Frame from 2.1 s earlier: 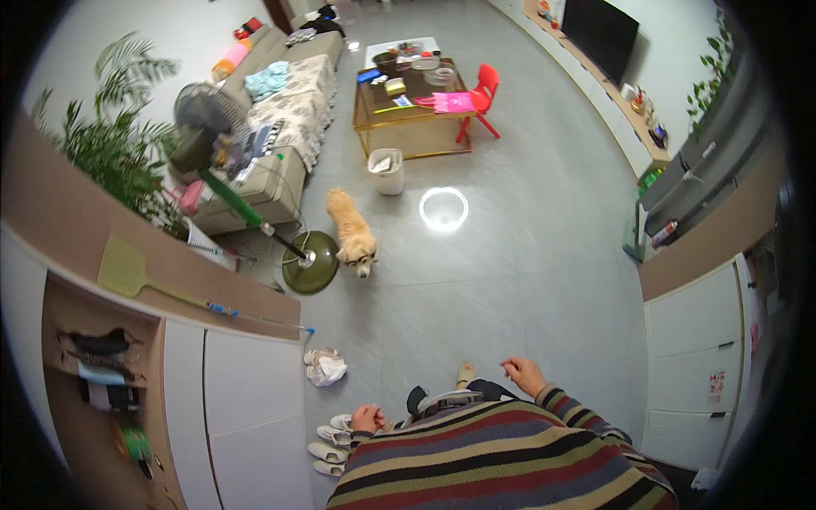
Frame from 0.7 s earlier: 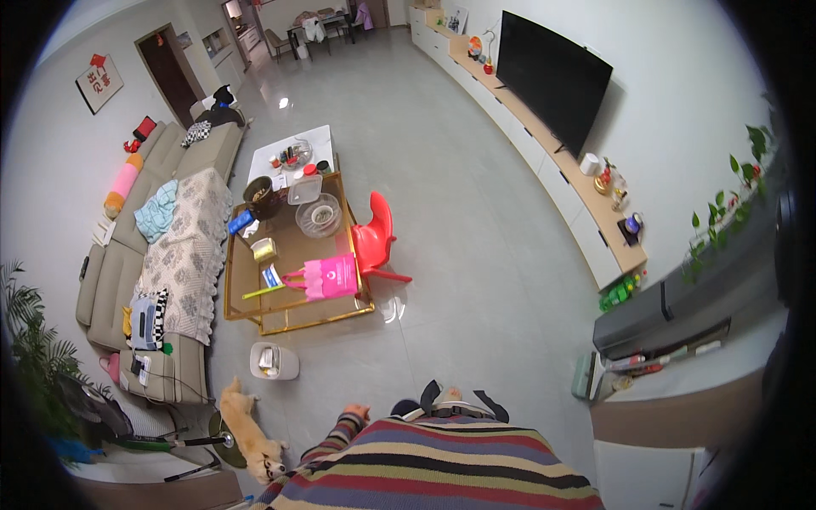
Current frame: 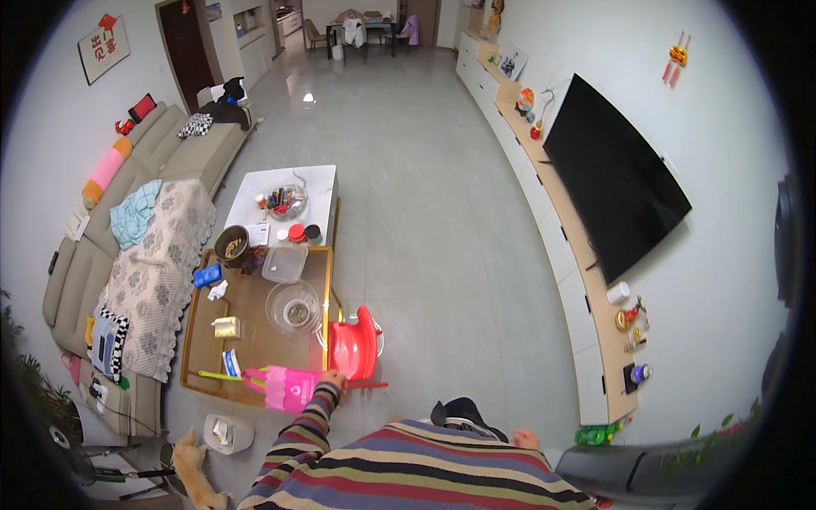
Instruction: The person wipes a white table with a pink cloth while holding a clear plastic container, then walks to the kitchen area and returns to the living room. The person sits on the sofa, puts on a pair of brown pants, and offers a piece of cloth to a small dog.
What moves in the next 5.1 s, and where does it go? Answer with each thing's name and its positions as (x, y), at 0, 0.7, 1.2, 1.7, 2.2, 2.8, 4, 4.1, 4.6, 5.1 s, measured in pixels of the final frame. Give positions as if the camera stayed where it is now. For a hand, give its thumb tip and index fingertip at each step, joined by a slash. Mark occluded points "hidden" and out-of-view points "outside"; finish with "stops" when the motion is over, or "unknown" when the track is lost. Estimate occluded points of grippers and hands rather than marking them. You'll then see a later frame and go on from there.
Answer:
left hand: (344, 372)/(344, 381) (356, 294)/(358, 297) (337, 164)/(337, 168) (312, 122)/(308, 125) (230, 108)/(233, 108) (321, 40)/(318, 40) (251, 99)/(249, 101) (242, 105)/(241, 106) (225, 121)/(230, 114) (231, 129)/(235, 118)
right hand: (516, 431)/(513, 430) (463, 198)/(460, 197) (351, 113)/(344, 118) (349, 66)/(346, 68) (354, 31)/(352, 34) (300, 87)/(302, 88) (291, 114)/(291, 116) (276, 124)/(279, 128) (256, 147)/(263, 154) (247, 146)/(254, 147)

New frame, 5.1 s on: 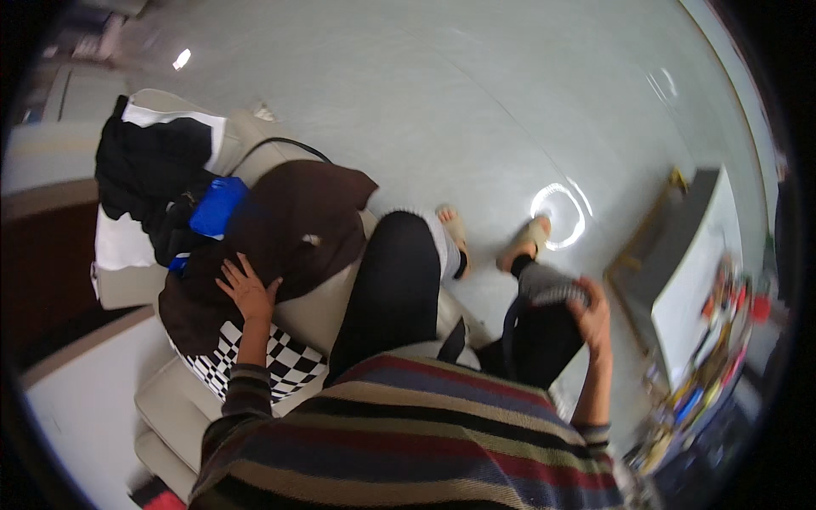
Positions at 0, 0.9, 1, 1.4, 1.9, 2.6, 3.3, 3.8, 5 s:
brown pants: (281, 242) (281, 242) (281, 242) (281, 242) (281, 242) (281, 242) (254, 240) (258, 344) (723, 402)
left hand: (278, 278)/(239, 249) (372, 229)/(382, 214) (386, 225)/(399, 212) (400, 224)/(395, 222) (368, 277)/(365, 281) (337, 302)/(344, 296) (145, 298)/(160, 288) unknown
right hand: (572, 305)/(581, 281) (508, 371)/(518, 370) (486, 344)/(493, 340) (465, 258)/(470, 243) (425, 323)/(430, 316) (450, 316)/(451, 307) (465, 327)/(460, 317) outside unknown

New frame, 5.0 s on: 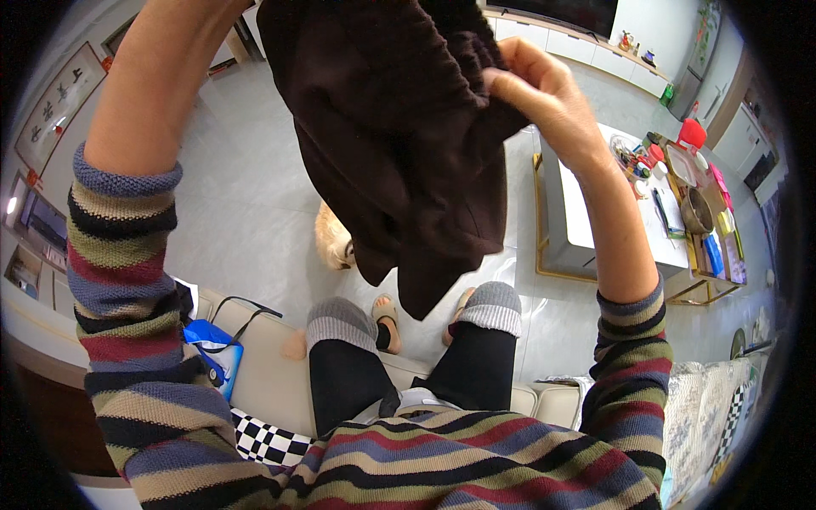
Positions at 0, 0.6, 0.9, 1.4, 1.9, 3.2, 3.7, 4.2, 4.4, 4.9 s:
brown pants: (402, 140) (444, 122) (466, 117) (467, 144) (492, 154) (319, 238) (275, 243) (196, 293) (249, 336) (295, 330)
left hand: outside outside (362, 7)/(378, 7) (397, 4)/(399, 28) outside/(450, 44) unknown
right hand: (483, 76)/(479, 73) outside outside outside outside (275, 12)/(291, 39) outside (76, 65)/(95, 62) (123, 159)/(127, 161) (339, 243)/(352, 213)

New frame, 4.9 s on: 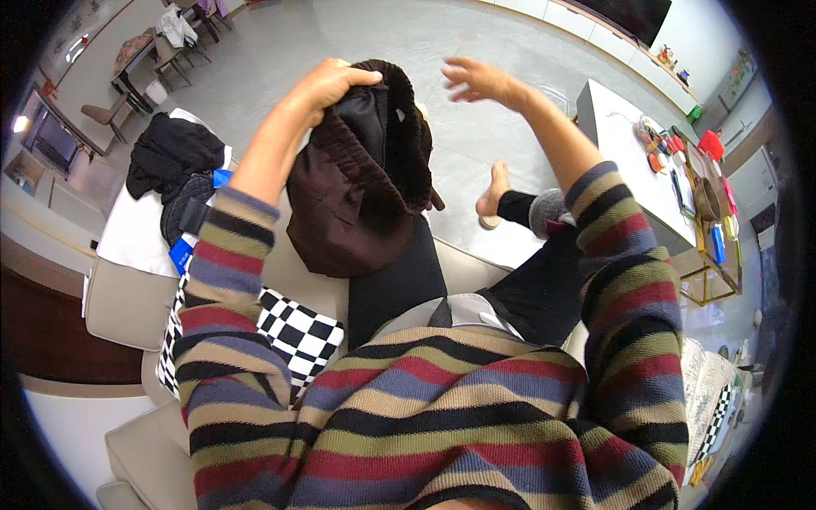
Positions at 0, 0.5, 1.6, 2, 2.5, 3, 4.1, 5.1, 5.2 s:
brown pants: (357, 178) (395, 199) (415, 206) (475, 165) (498, 227) (502, 259) (475, 252) (540, 135) (538, 132)
left hand: (382, 78)/(378, 90) (398, 130)/(388, 115) (485, 233)/(471, 218) (513, 225)/(510, 207) (527, 359)/(513, 333) (511, 252)/(499, 241) (344, 195)/(353, 209) (522, 127)/(521, 123) (541, 137)/(538, 130)
right hand: (447, 79)/(451, 72) (503, 180)/(530, 189) (504, 168)/(503, 166) (609, 137)/(601, 128) (549, 365)/(544, 351) (569, 221)/(588, 227) (570, 308)/(558, 319) unknown

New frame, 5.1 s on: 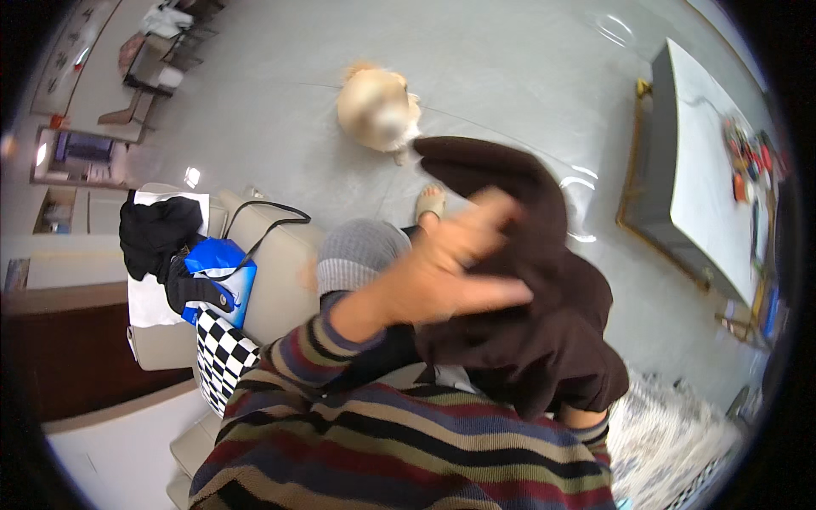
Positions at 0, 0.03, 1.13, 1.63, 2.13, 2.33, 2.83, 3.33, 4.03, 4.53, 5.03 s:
brown pants: (535, 300) (544, 273) (557, 328) (543, 395) (552, 382) (537, 372) (549, 339) (536, 367) (478, 432) (475, 432) (498, 420)
left hand: (503, 280)/(514, 251) (541, 294)/(548, 262) (611, 274)/(608, 263) (502, 352)/(488, 340) (527, 388)/(530, 384) (518, 374)/(520, 371) (454, 302)/(449, 266) (385, 218)/(397, 193) (252, 238)/(304, 244) (194, 407)/(192, 362) (224, 409)/(214, 379)

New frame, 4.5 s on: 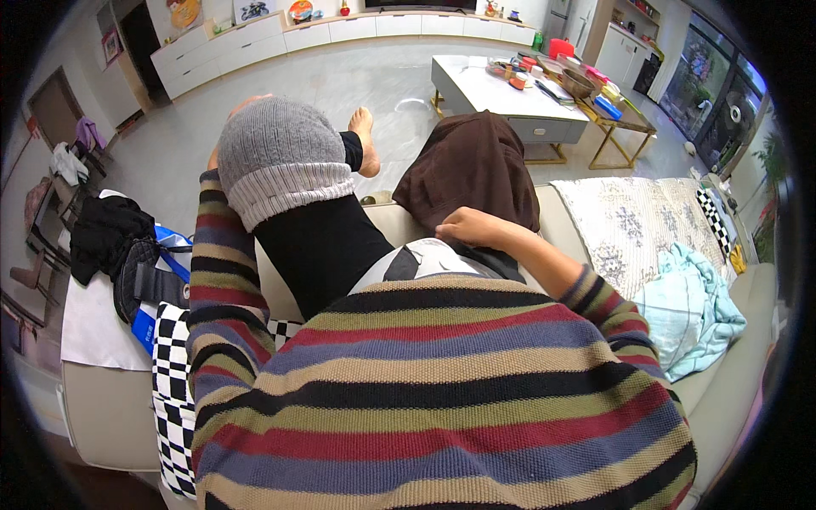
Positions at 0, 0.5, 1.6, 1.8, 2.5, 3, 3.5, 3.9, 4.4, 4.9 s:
brown pants: (469, 172) (474, 166) (466, 109) (451, 92) (424, 128) (417, 168) (418, 151) (416, 146) stops
left hand: (270, 88)/(273, 78) (276, 132)/(274, 108) (276, 139)/(292, 108) (313, 131)/(319, 88) (366, 142)/(366, 128) (364, 231)/(344, 226) (329, 156)/(338, 147) (333, 154)/(332, 152) (339, 158)/(334, 156) (344, 160)/(342, 159)
right hand: (435, 232)/(444, 244) (452, 201)/(452, 185) (412, 79)/(413, 89) (381, 71)/(383, 85) (362, 200)/(383, 175) (385, 158)/(411, 153) (395, 220)/(410, 210) (393, 222)/(408, 219) (390, 209)/(409, 211) (390, 198)/(409, 201)

